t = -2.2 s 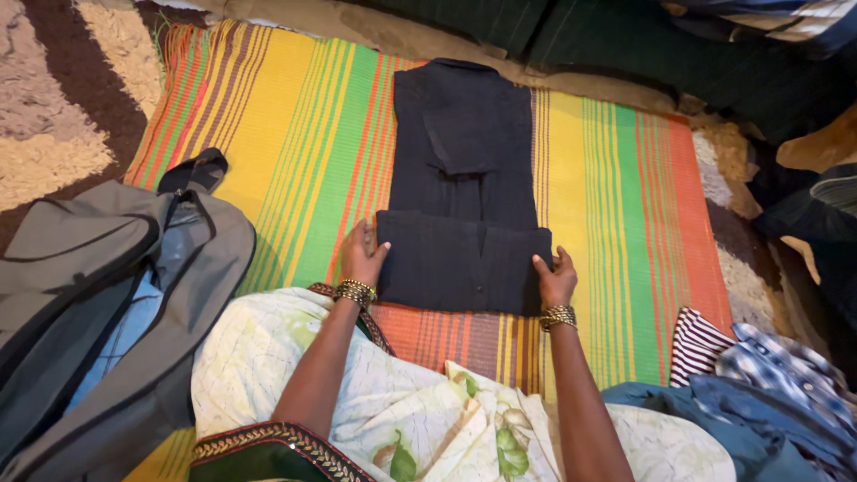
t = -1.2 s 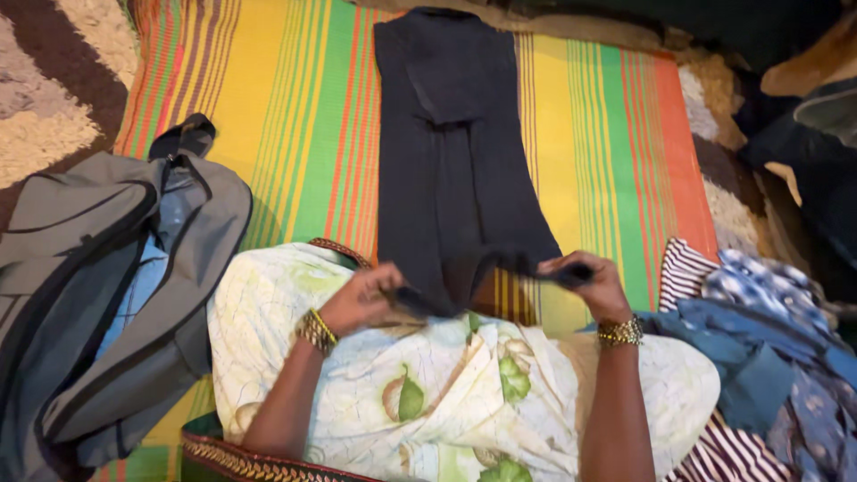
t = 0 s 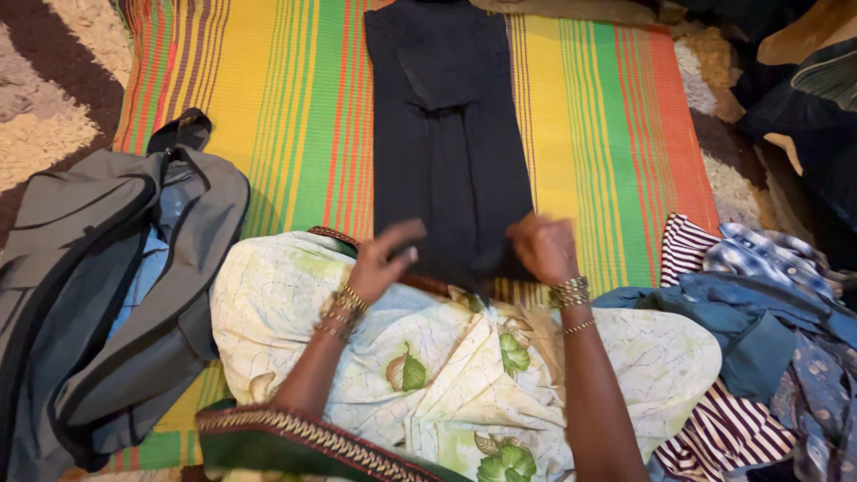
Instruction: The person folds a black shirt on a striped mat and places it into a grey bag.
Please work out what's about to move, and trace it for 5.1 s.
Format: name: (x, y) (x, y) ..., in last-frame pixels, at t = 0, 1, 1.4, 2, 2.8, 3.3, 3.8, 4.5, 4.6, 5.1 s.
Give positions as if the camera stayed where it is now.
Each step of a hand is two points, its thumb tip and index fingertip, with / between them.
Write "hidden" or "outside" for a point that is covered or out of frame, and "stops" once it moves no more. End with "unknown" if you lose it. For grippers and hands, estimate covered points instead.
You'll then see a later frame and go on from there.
left hand: (414, 254)/(417, 230) (380, 214)/(379, 198) (380, 224)/(359, 201) (393, 246)/(375, 216) (377, 224)/(369, 199) (385, 219)/(378, 191) (380, 224)/(372, 201) (392, 237)/(365, 208) (391, 236)/(364, 208) (441, 257)/(445, 224)
right hand: (518, 238)/(512, 232) (546, 218)/(566, 192) (531, 214)/(547, 209) (539, 244)/(544, 218) (463, 221)/(469, 220) (454, 242)/(468, 240) (452, 236)/(463, 231) (468, 230)/(481, 220) (473, 228)/(486, 218) (473, 229)/(493, 200)

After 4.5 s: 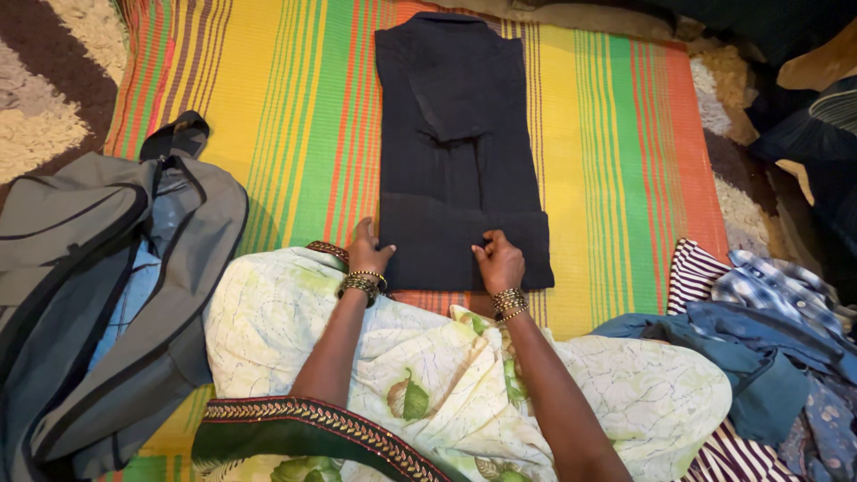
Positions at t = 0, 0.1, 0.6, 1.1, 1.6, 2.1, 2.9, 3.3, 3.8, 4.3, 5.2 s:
left hand: (393, 249)/(367, 218) (393, 249)/(365, 218) (445, 275)/(450, 241) (440, 278)/(445, 240) (371, 261)/(387, 234) (385, 273)/(371, 260) (392, 253)/(377, 233) (387, 254)/(377, 233) (398, 270)/(380, 239) (394, 279)/(369, 249) (393, 314)/(408, 270)
right hand: (473, 246)/(487, 237) (478, 245)/(492, 235) (478, 246)/(500, 217) (490, 244)/(506, 215) (521, 305)/(524, 257) (535, 255)/(546, 250) (534, 245)/(536, 235) (539, 237)/(540, 224) (535, 251)/(551, 243) (546, 260)/(559, 241) (550, 311)/(532, 256)

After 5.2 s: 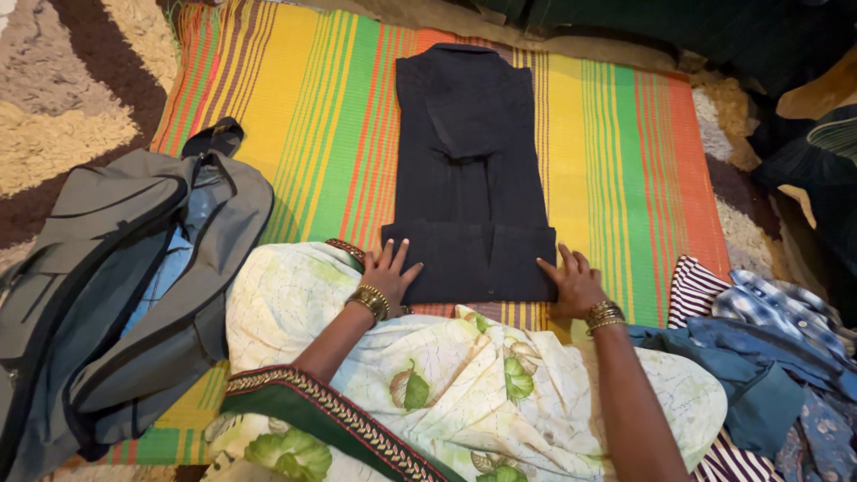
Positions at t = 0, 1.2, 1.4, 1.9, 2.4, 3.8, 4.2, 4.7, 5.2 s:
left hand: (402, 306)/(419, 266) (389, 217)/(382, 215) (393, 228)/(381, 218) (391, 233)/(384, 215) (400, 226)/(398, 235) (410, 237)/(402, 226) (402, 252)/(399, 242) (391, 258)/(382, 247) (479, 240)/(470, 202)
right hand: (555, 312)/(538, 258) (553, 229)/(559, 219) (550, 233)/(549, 227) (560, 231)/(556, 222) (556, 248)/(553, 244) (553, 235)/(555, 217) (547, 239)/(544, 229) (536, 249)/(544, 236) (466, 240)/(472, 206)

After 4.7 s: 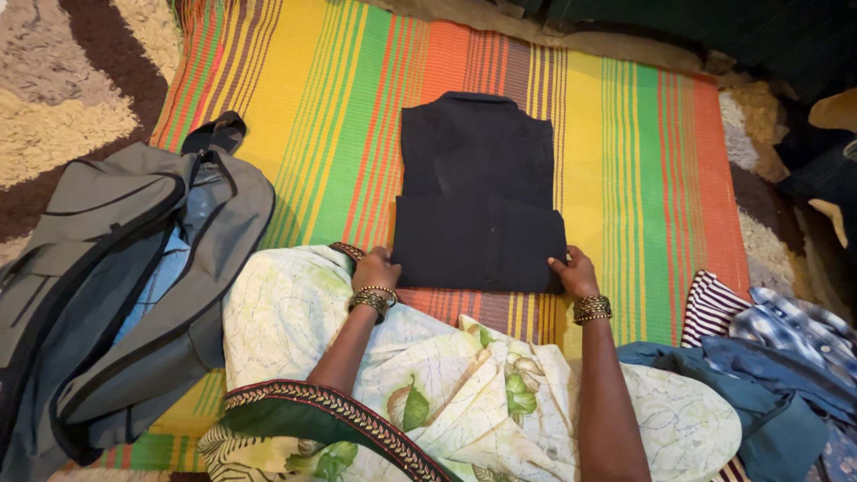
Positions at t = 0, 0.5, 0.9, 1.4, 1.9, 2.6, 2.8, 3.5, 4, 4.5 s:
black shirt: (478, 195) (482, 195) (481, 190) (479, 200) (478, 198) (472, 198) (469, 197) (492, 238) stops
left hand: (397, 266)/(389, 253) (489, 252)/(482, 213) (483, 252)/(474, 210) (437, 265)/(432, 227) (443, 268)/(446, 237) (484, 297)/(499, 263) (484, 290)/(499, 263) (485, 290)/(483, 277) (453, 281)/(453, 278) (416, 252)/(405, 251)
right hand: (547, 261)/(556, 247) (475, 250)/(484, 215) (470, 247)/(478, 214) (519, 252)/(540, 229) (528, 256)/(543, 239) (484, 117)/(486, 89) (489, 102)/(482, 92) (511, 321)/(503, 307) (579, 264)/(584, 257) (576, 262)/(581, 254)

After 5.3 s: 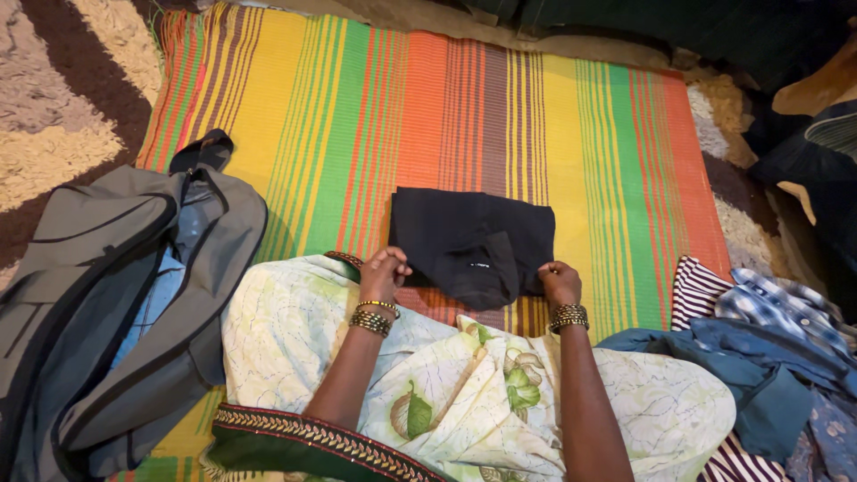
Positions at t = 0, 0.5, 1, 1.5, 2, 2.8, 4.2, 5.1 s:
black shirt: (473, 242) (477, 244) (468, 256) (471, 255) (470, 257) (471, 251) (473, 254) (468, 259)
left hand: (398, 258)/(400, 257) (414, 249)/(418, 235) (397, 283)/(401, 266) (466, 267)/(463, 228) (466, 273)/(464, 233) (456, 276)/(448, 239) (447, 282)/(451, 249) (440, 263)/(431, 230)
right hand: (542, 271)/(541, 272) (547, 267)/(550, 258) (548, 274)/(549, 270) (465, 245)/(470, 215) (501, 238)/(510, 216) (528, 256)/(561, 243) (464, 260)/(462, 251) (503, 247)/(519, 223)

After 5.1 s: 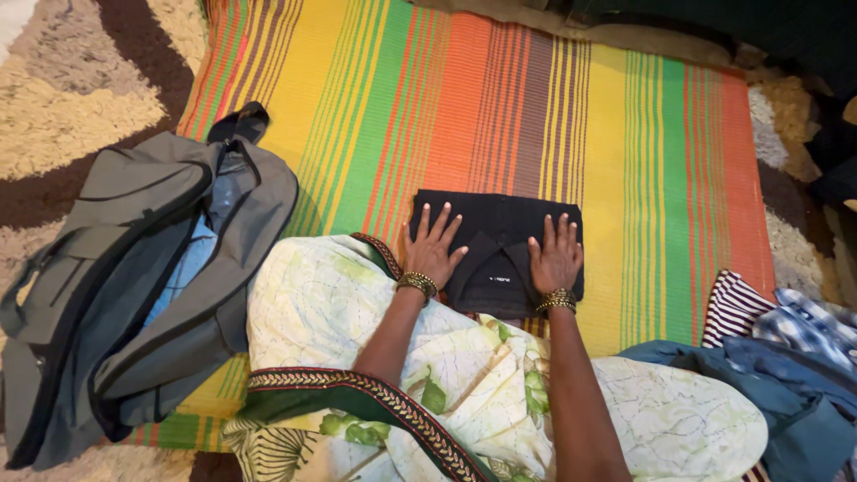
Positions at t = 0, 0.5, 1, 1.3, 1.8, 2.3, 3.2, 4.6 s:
black shirt: (494, 249) (492, 243) (496, 244) (491, 245) (496, 248) (495, 247) (505, 254) (505, 218)
left hand: (465, 251)/(459, 217) (446, 245)/(442, 213) (470, 236)/(465, 202) (468, 236)/(463, 202) (460, 253)/(453, 218) (477, 261)/(472, 224) (442, 259)/(418, 251) (481, 310)/(490, 262)
right hand: (531, 239)/(550, 216) (554, 246)/(581, 231) (526, 226)/(535, 203) (541, 221)/(557, 202) (556, 242)/(586, 228) (489, 237)/(497, 214) (569, 259)/(591, 266) (480, 151)/(509, 132)

